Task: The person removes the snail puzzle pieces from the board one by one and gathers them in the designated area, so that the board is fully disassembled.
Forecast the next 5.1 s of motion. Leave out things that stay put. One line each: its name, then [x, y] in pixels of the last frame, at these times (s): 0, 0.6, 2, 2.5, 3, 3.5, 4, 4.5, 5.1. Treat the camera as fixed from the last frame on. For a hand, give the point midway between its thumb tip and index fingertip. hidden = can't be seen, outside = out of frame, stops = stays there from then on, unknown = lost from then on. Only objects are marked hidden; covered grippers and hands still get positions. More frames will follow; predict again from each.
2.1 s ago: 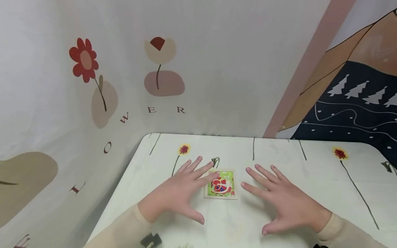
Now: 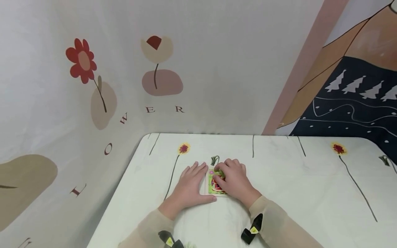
green corner puzzle piece with pink flower: [212, 172] [212, 173] [214, 170] [232, 170] [243, 172] [244, 172] [245, 173] [245, 173] hidden
right hand: [208, 174] [208, 175] [211, 173] [228, 173] [239, 173] [240, 175] [241, 174] [228, 172] [216, 175]

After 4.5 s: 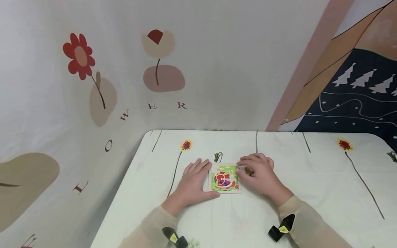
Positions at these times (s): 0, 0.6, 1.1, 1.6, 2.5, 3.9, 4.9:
green edge puzzle piece: [225, 169] [225, 169] [225, 169] [223, 169] [222, 168] [221, 169] [247, 171]
right hand: [232, 170] [220, 172] [220, 173] [220, 172] [221, 168] [216, 172] [242, 173]

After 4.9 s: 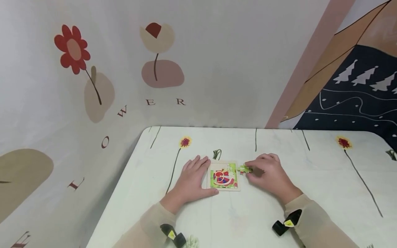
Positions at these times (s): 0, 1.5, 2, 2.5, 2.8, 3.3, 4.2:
green edge puzzle piece: [246, 169] [258, 166] hidden hidden hidden hidden hidden
right hand: [241, 171] [249, 166] [230, 169] [227, 169] stops

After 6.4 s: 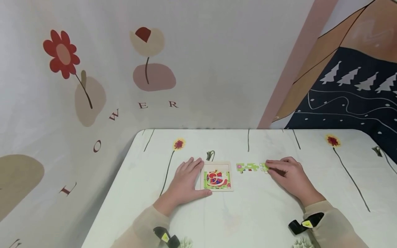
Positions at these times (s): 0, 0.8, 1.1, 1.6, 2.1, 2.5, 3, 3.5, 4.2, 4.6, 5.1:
green and red snail shell puzzle piece: [209, 176] [209, 176] [209, 176] [209, 176] [209, 176] [209, 176] [209, 175] [209, 175] [209, 175] [218, 172] [233, 175]
right hand: [263, 168] [253, 165] [234, 169] [210, 175] [204, 176] [204, 176] [204, 176] [203, 177] [203, 176] [212, 175] [228, 176]

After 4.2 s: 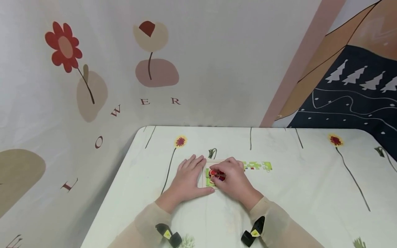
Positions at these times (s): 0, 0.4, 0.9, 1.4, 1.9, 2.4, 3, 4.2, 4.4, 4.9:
green and red snail shell puzzle piece: [212, 173] [220, 171] [235, 173] [244, 174] [245, 175] [246, 176] [245, 176] hidden hidden hidden
right hand: [205, 174] [214, 173] [230, 175] [239, 177] [240, 176] [241, 177] [226, 173] [211, 172] stops

